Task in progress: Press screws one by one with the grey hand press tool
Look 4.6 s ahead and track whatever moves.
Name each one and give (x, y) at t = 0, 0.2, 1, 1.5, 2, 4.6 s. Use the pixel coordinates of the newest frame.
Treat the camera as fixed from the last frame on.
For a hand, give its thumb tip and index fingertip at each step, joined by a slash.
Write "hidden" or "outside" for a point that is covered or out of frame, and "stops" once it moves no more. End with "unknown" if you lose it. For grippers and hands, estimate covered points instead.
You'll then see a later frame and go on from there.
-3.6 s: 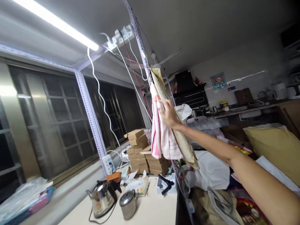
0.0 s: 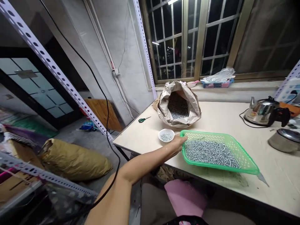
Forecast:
yellowish floral cloth: hidden hidden (197, 155) (111, 108) (115, 147) (147, 139)
left hand: (193, 134)/(189, 134) (197, 132)/(195, 133) (174, 129)/(181, 125) (95, 62)/(99, 56) (90, 94)/(94, 95) (147, 115)/(144, 111)

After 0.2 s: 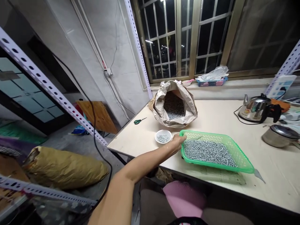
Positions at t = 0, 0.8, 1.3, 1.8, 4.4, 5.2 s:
yellowish floral cloth: hidden (198, 165) (98, 114) (107, 155) (143, 142) (142, 144)
left hand: (194, 133)/(193, 133) (171, 137)/(179, 130) (73, 60)/(77, 53) (75, 98)/(81, 98) (142, 116)/(140, 112) (155, 138)/(158, 135)

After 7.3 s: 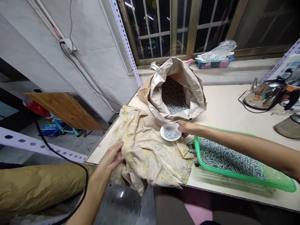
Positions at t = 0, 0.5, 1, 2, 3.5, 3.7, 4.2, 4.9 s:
yellowish floral cloth: (145, 150) (141, 151) (137, 153) (142, 151) stops
small white bowl: (171, 131) (178, 131) (181, 134) (181, 133) (180, 133) (177, 134) (163, 132) (160, 126)
small pile of silver screws: (171, 133) (177, 131) (180, 136) (179, 135) (180, 133) (175, 133) (161, 131) (159, 142)
right hand: (180, 130)/(174, 128) (183, 130)/(179, 127) (183, 131)/(180, 129) (172, 174)/(165, 171) (187, 125)/(184, 124) (183, 124)/(180, 124) (167, 126)/(163, 125) (168, 126)/(161, 125)

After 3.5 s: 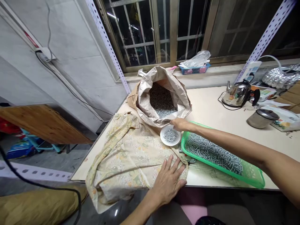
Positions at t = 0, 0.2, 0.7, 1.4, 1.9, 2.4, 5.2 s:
small white bowl: (170, 136) (167, 137) (153, 137) (149, 131) (170, 95) (208, 106) (207, 113)
small pile of silver screws: (170, 136) (166, 137) (152, 136) (151, 147) stops
left hand: (184, 182)/(185, 166) (182, 162)/(182, 154) (182, 185)/(179, 172) (167, 167)/(167, 162) (158, 160)/(157, 149) (160, 169)/(160, 158) unknown
right hand: (176, 128)/(173, 127) (172, 127)/(170, 127) (157, 131)/(153, 129) (157, 130)/(151, 130) (178, 96)/(175, 91) (212, 105)/(211, 104) (183, 169)/(180, 171)

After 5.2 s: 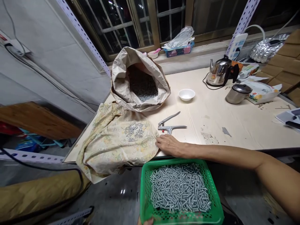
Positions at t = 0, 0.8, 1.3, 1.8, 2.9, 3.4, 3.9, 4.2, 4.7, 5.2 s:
grey hand press tool: (168, 128) (167, 129) (168, 123) (176, 130) (172, 131) (172, 130) (173, 128) (172, 127) (170, 129) (170, 131)
right hand: (159, 146)/(157, 148) (173, 117)/(169, 117) (180, 119)/(176, 121) (187, 123)/(189, 126) (178, 137)/(179, 134) (181, 125)/(183, 124) (177, 127)/(183, 132) (177, 125)/(182, 132) (177, 129)/(180, 133) (177, 132)/(181, 134)

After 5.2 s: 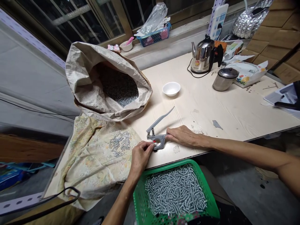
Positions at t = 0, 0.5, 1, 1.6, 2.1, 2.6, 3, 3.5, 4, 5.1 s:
grey hand press tool: (158, 136) (161, 144) (164, 145) (166, 148) (166, 147) (166, 147) (166, 146) (167, 147) (167, 144) (157, 145)
single silver screw: (154, 144) (157, 153) (160, 155) (159, 157) (159, 156) (160, 156) (160, 156) (161, 157) hidden hidden
left hand: (154, 144)/(155, 145) (158, 152)/(156, 156) (162, 153)/(158, 159) (163, 155)/(159, 161) (164, 156)/(158, 159) (167, 156)/(160, 159) (165, 155)/(161, 158) (165, 154)/(160, 159) (170, 147)/(166, 129) (150, 152)/(148, 158)
right hand: (166, 137)/(171, 137) (166, 145)/(172, 142) (166, 127)/(166, 126) (172, 126)/(172, 130) (173, 127)/(173, 130) (174, 127)/(173, 131) (172, 149)/(170, 130) (176, 151)/(176, 137) (171, 145)/(166, 135) (165, 128)/(165, 129)

